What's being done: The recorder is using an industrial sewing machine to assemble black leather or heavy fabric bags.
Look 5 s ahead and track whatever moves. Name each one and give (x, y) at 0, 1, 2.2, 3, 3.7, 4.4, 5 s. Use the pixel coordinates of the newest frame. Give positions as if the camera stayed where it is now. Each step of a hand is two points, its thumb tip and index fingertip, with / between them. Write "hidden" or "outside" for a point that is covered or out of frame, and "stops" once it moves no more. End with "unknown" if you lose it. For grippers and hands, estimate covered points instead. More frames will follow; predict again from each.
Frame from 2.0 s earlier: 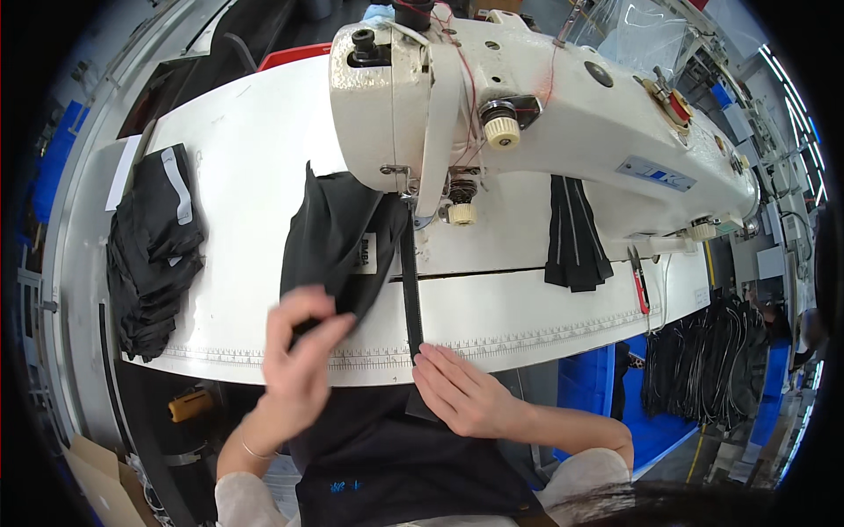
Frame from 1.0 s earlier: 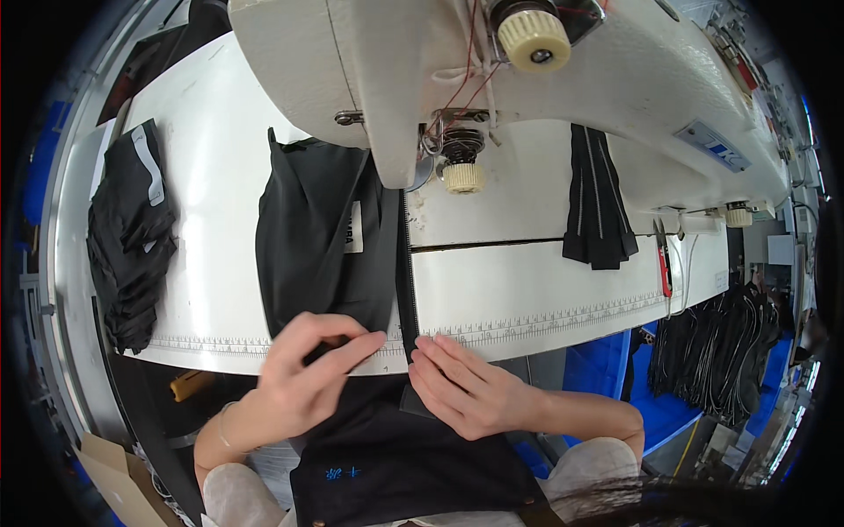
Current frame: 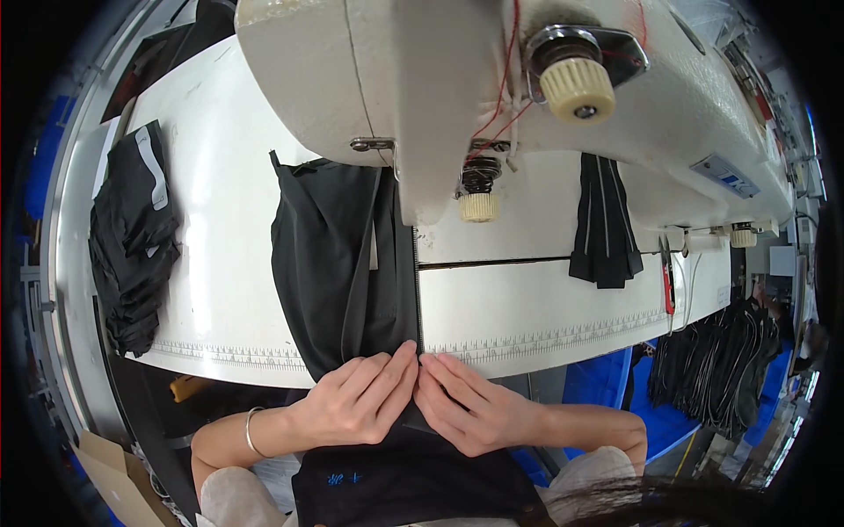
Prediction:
black fabric bag lining with label: (343, 263) (383, 281) (280, 153) (291, 211) (217, 272) (215, 227) (236, 189)
black zipper tape: (417, 292) (410, 278) (439, 272) (381, 324) (391, 305) (383, 305) (397, 310)
left hand: (390, 379)/(403, 359) (358, 248)/(371, 228) (361, 258)/(384, 230) (347, 297)/(372, 256) (346, 253)/(327, 176) (345, 181)/(356, 151) (396, 163)/(406, 124)
right hand: (442, 410)/(431, 385) (433, 269)/(412, 247) (428, 285)/(405, 252) (407, 390)/(376, 360) (370, 240)/(363, 235) (406, 276)/(379, 254) (445, 252)/(411, 229)

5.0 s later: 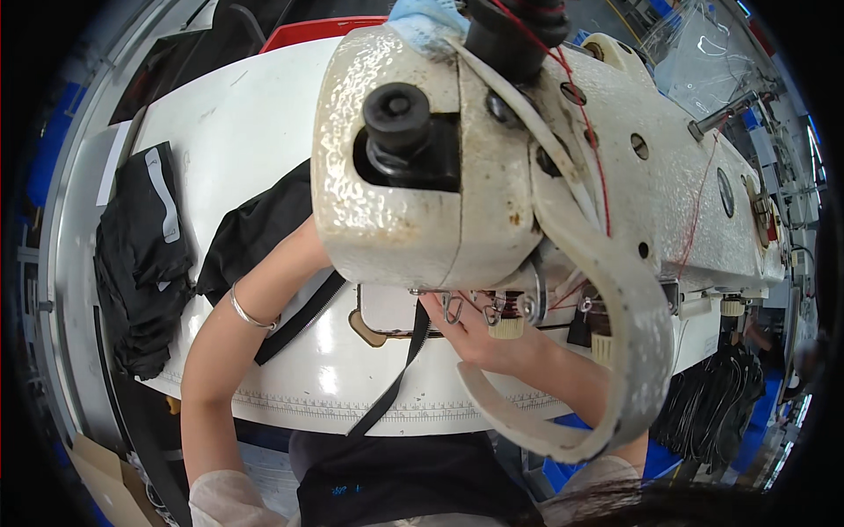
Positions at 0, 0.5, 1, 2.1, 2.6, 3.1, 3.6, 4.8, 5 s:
black fabric bag lining with label: (253, 240) (280, 252) (275, 266) (276, 260) (262, 242) (246, 260) (249, 306) (255, 310) (257, 313)
black zipper tape: (406, 362) (420, 344) (421, 366) (415, 375) (419, 361) (414, 363) hidden (410, 354) (406, 353)
left hand: (412, 224)/(425, 187) (284, 346)/(276, 318) (195, 272)/(220, 260) (380, 301)/(390, 268) (382, 306)/(391, 264) (367, 309)/(390, 285) (359, 328)/(387, 297) (372, 308)/(390, 286) (368, 303)/(376, 294)
right hand: (454, 313)/(424, 293) (421, 450)/(401, 430) (347, 268)/(346, 239) (429, 384)/(406, 339) (417, 324)/(400, 293) (446, 326)/(432, 307) (449, 346)/(451, 342) stops

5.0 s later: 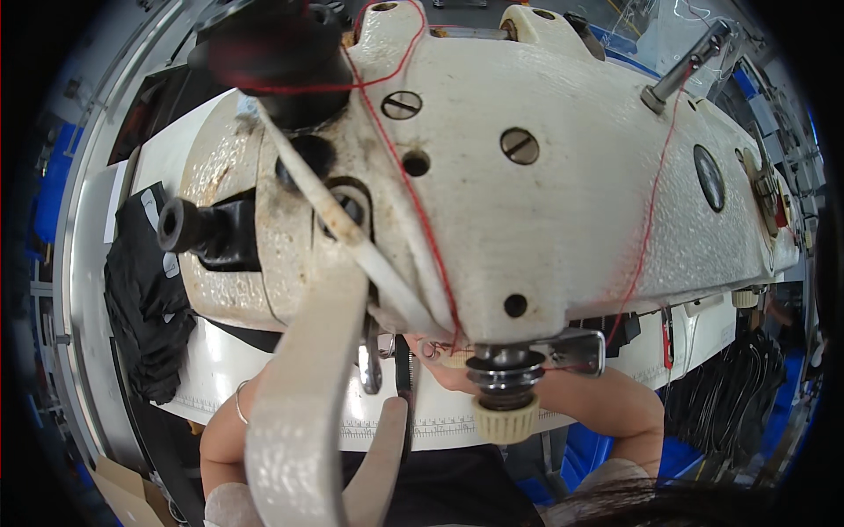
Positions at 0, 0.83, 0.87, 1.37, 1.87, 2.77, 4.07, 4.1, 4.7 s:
black fabric bag lining with label: (251, 339) (256, 337) (255, 338) (260, 315) (246, 291) (243, 288) (270, 300) (268, 299) (270, 348)
black zipper tape: (402, 369) (409, 376) (410, 377) (414, 382) (405, 380) (405, 376) (396, 366) (398, 365) (405, 389)
left hand: (358, 322)/(364, 314) (370, 362)/(386, 334) (371, 362)/(388, 333) (376, 345)/(392, 311) (368, 327)/(385, 308) (372, 328)/(391, 308) (354, 332)/(370, 310) (349, 327)/(369, 305) (376, 360)/(389, 335)
right hand: (441, 359)/(446, 355) (437, 353)/(435, 344) (436, 355)/(429, 342) (446, 354)/(424, 331) (428, 341)/(414, 323) (424, 350)/(402, 327) (429, 339)/(405, 321) (429, 337)/(406, 317) (437, 368)/(423, 350)

